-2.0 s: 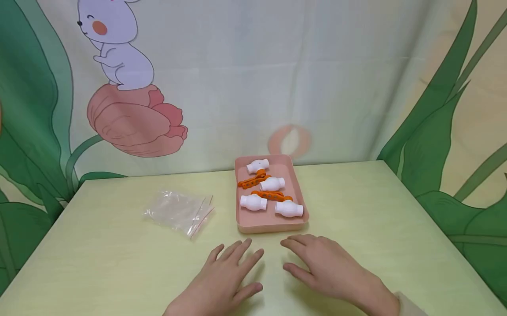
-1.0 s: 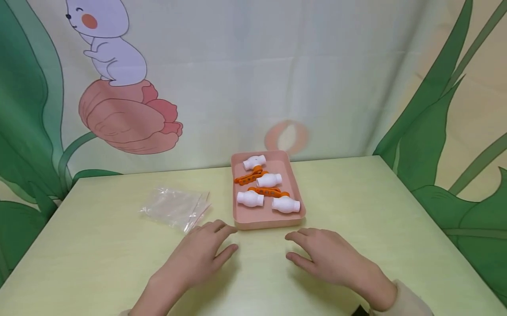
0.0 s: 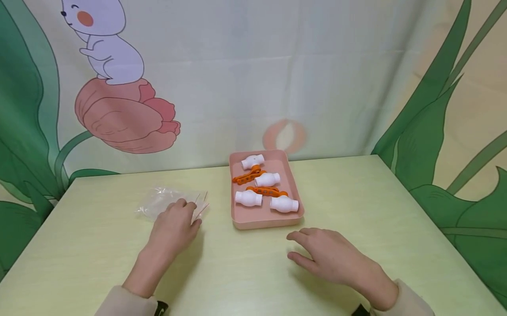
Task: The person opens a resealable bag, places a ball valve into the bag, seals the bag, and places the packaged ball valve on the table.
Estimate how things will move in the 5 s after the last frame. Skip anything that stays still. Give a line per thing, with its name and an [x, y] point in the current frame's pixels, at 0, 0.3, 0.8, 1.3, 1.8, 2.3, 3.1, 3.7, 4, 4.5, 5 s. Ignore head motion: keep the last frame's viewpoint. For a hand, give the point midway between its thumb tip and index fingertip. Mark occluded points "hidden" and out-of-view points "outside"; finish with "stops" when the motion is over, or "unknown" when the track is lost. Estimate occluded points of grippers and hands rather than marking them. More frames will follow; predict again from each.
clear resealable bag: [170, 202] [169, 201] [169, 201] [170, 200] [170, 200] [173, 199] [202, 201] [227, 200] [243, 201] [251, 202] [253, 205]
left hand: [196, 210] [194, 212] [194, 211] [191, 212] [191, 212] [198, 206] [214, 202] [231, 203] [240, 205] [250, 211] [256, 211]

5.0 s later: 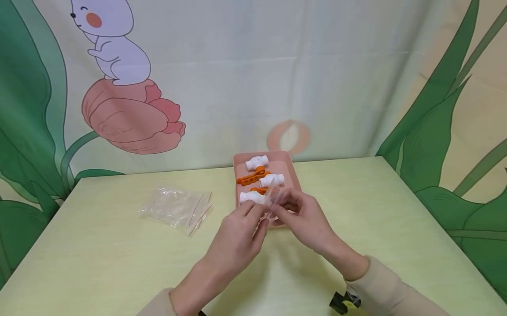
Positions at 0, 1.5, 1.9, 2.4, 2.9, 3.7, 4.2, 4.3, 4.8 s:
clear resealable bag: [261, 204] [266, 216] [266, 217] [268, 216] [268, 214] [267, 215] [264, 214] stops
right hand: [265, 201] [269, 203] [269, 203] [273, 203] [277, 201] [269, 201] [266, 201] stops

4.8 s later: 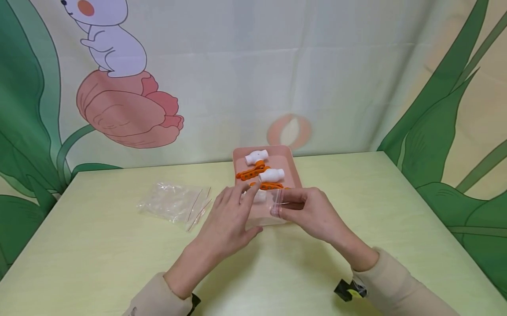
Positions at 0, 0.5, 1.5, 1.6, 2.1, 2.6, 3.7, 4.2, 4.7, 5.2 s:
clear resealable bag: [262, 209] [261, 213] [258, 217] stops
white ball valve with orange handle: [284, 199] [284, 199] [284, 199] [284, 199] [284, 199] [284, 199] [282, 199] [280, 193] [277, 187] [277, 188]
right hand: [265, 199] [262, 201] [273, 187] [274, 184] [277, 191] [277, 195] [273, 195] [273, 192] [273, 186] [273, 184]

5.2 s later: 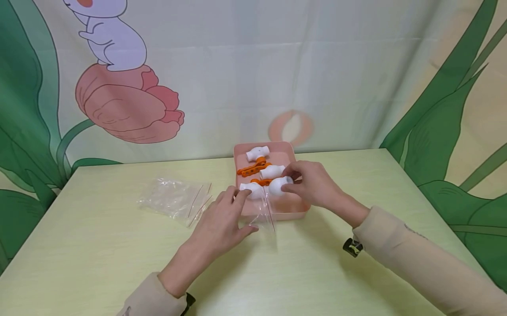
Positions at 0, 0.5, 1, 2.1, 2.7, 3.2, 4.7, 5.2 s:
clear resealable bag: [255, 214] [254, 212] [250, 209] [245, 206] [245, 206] [249, 210] [249, 214] [250, 215]
white ball valve with orange handle: [278, 185] [281, 188] [287, 184] [293, 187] [290, 195] [285, 194] [276, 198] [271, 203]
left hand: [249, 205] [247, 203] [243, 202] [238, 198] [239, 198] [249, 202] [258, 203] [259, 202]
right hand: [274, 181] [278, 183] [286, 179] [296, 183] [292, 189] [288, 189] [279, 192] [274, 195]

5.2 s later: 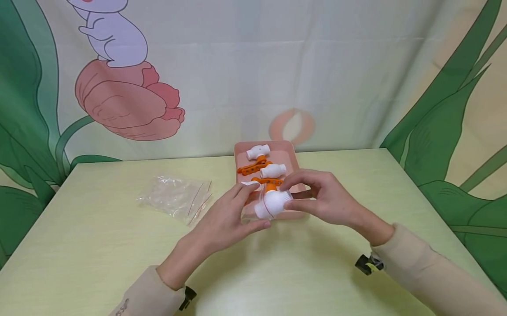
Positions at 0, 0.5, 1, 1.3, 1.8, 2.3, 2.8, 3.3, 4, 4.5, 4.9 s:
clear resealable bag: [250, 213] [252, 213] [253, 215] [252, 216] [254, 217] [256, 217] [256, 218] [258, 219] [262, 215] [261, 214] [262, 210]
white ball valve with orange handle: [272, 202] [267, 205] [265, 211] [264, 211] [262, 212] [260, 213] [258, 211] [260, 211] [269, 210] [268, 209] [269, 205]
left hand: [259, 201] [263, 201] [265, 204] [262, 206] [265, 202] [266, 200] [264, 194] [263, 190] [252, 180] stops
right hand: [275, 194] [271, 197] [267, 202] [266, 203] [263, 203] [261, 203] [261, 198] [261, 193] [267, 184] [270, 184] [272, 183]

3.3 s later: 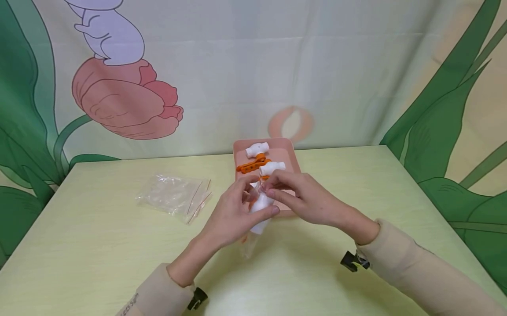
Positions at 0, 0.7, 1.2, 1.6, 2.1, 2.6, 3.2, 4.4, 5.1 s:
clear resealable bag: [257, 218] [262, 214] [260, 212] [261, 208] [259, 205] [257, 204] [260, 204] [260, 205] [264, 206]
white ball valve with orange handle: [259, 210] [268, 208] [267, 207] [268, 203] [266, 202] [264, 203] [267, 202] stops
left hand: [262, 188] [251, 178] [247, 177] [248, 176] [248, 176] [246, 176] [245, 175] [251, 177] [252, 178]
right hand: [260, 192] [266, 182] [269, 183] [271, 181] [272, 179] [272, 182] [273, 183] [267, 181] [266, 185]

